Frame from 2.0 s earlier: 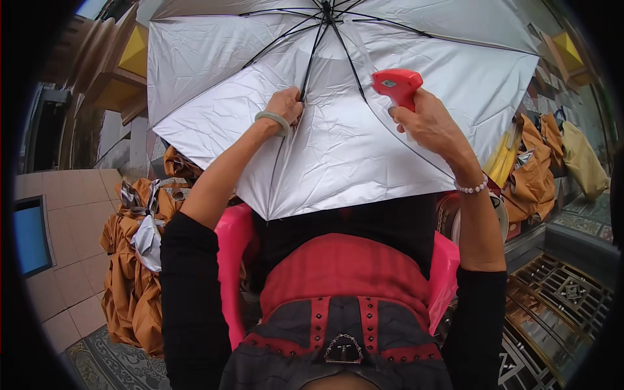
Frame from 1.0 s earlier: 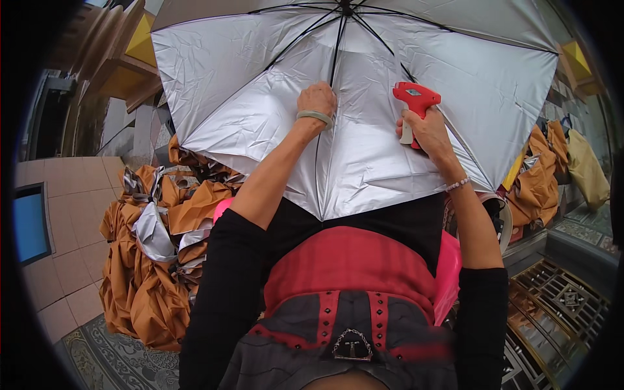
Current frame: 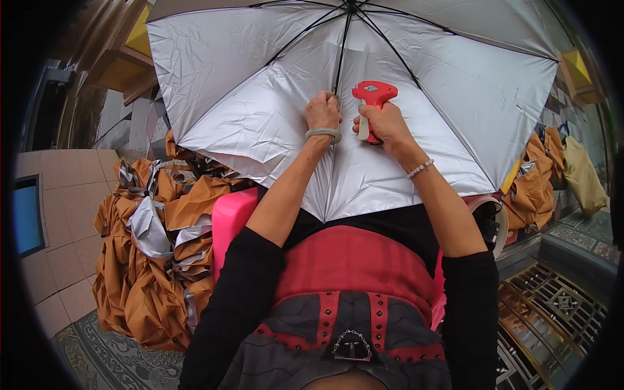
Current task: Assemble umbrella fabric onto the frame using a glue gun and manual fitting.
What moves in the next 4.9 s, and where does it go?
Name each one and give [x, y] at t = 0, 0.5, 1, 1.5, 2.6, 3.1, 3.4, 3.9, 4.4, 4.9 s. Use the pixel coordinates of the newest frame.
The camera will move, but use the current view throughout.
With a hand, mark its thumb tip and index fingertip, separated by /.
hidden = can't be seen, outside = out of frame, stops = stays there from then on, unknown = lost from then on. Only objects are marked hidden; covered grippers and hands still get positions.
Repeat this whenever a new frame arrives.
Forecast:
red tagging gun: [374, 100] [364, 103] [367, 103] [361, 101] [504, 147] [497, 155] [502, 158] stops
orange umbrella with silver lining: [350, 44] [349, 46] [348, 44] [344, 43] [351, 25] [350, 22] [351, 23] [349, 21] outside hidden
left hand: [335, 98]/[335, 98] [333, 97]/[334, 99] [333, 99]/[336, 101] [334, 100]/[337, 103] [318, 101]/[319, 104] [317, 104]/[317, 103] [328, 119]/[323, 106] [336, 132]/[332, 120] [317, 85]/[329, 78] [361, 125]/[392, 112]
right hand: [362, 110]/[361, 110] [354, 106]/[350, 108] [359, 103]/[351, 106] [351, 107]/[347, 111] [492, 143]/[491, 148] [490, 158]/[491, 164] [512, 149]/[512, 150] outside unknown

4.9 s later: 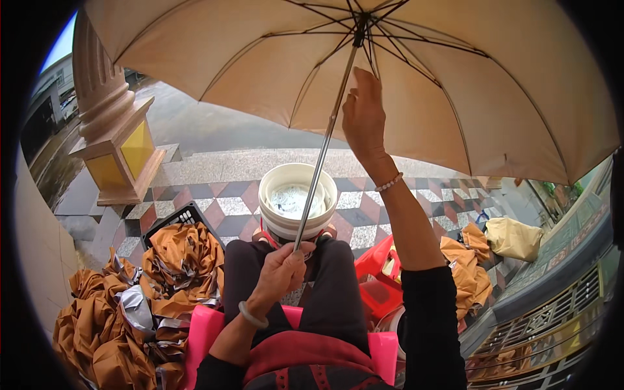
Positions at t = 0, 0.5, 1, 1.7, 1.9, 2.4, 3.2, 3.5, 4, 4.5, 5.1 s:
orange umbrella with silver lining: [361, 54] [406, 47] [384, 36] [324, 110] [281, 150] [194, 202] [309, 212] [450, 209] [456, 273] stops
orange umbrella with silver lining: [182, 255] [182, 255] [182, 255] [182, 255] [182, 255] [182, 255] [182, 255] [182, 255] [185, 248] [182, 252] [210, 185]
left hand: [299, 254]/[314, 248] [301, 266]/[318, 265] [300, 243]/[315, 242] [289, 226]/[293, 226] [208, 182]/[220, 177] [178, 201]/[188, 199] [287, 211]/[292, 209] [246, 209]/[250, 210] [206, 231]/[201, 231] [170, 244]/[172, 247] [175, 137]/[180, 139]
right hand: [351, 93]/[351, 76] [407, 56]/[388, 53] [375, 67]/[362, 76] [316, 151]/[312, 161] [300, 205]/[300, 213] [284, 286]/[288, 277] [328, 238]/[331, 226] [456, 225]/[458, 231] [425, 241]/[423, 240] [347, 222]/[344, 220] [213, 268]/[210, 274]

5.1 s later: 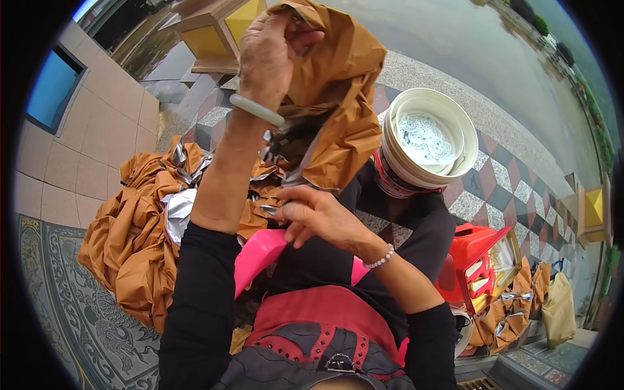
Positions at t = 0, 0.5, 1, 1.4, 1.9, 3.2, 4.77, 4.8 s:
orange umbrella with silver lining: [327, 93] [388, 163] [323, 116] [365, 96] [440, 82] hidden [421, 156] [424, 155]
left hand: [280, 11]/[289, 16] [367, 75]/[378, 81] [318, 97]/[326, 98] [358, 107]/[343, 98] [404, 178]/[411, 184] [434, 266]/[450, 263] [378, 255]/[378, 244] [377, 254]/[377, 243]
right hand: [294, 204]/[287, 203] [391, 184]/[389, 188] [375, 228]/[369, 227] [390, 162]/[386, 161] [426, 113]/[422, 116] [545, 44]/[544, 52] [367, 279]/[371, 268] [365, 279]/[369, 268]

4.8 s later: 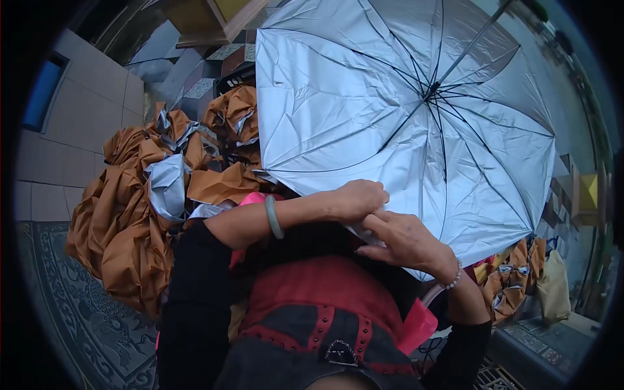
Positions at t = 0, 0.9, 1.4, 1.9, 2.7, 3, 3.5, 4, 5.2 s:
orange umbrella with silver lining: [424, 107] [415, 99] [414, 113] [407, 144] [416, 131] [419, 138] [401, 136] [412, 153] [384, 175]
left hand: [376, 215]/[376, 204] [386, 166]/[375, 163] [355, 135]/[353, 125] [312, 150]/[306, 156] [330, 184]/[327, 172] [305, 222]/[315, 206] [223, 64]/[227, 57] [355, 244]/[373, 245] [317, 215]/[315, 206]
right hand: [367, 241]/[370, 228] [391, 256]/[387, 245] [345, 244]/[342, 238] [333, 252]/[336, 251] [323, 239]/[327, 238] [331, 219]/[332, 217] [483, 247]/[490, 241] [379, 257]/[381, 249] [376, 267]/[374, 261]

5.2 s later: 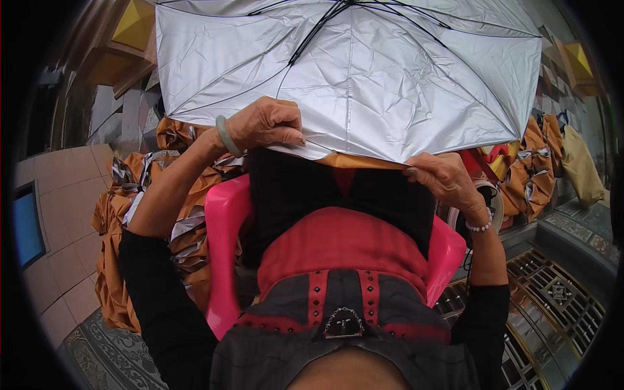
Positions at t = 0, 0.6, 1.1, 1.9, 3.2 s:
orange umbrella with silver lining: [348, 49] [352, 20] [346, 11] [345, 24] [323, 21]
left hand: [299, 144]/[292, 135] [282, 137]/[302, 125] [357, 159]/[352, 148] [421, 196]/[432, 164] [313, 14]/[320, 18]
right hand: [414, 170]/[407, 164] [435, 169]/[428, 157] [437, 184]/[430, 174] [370, 60]/[384, 49] [380, 46]/[378, 40]

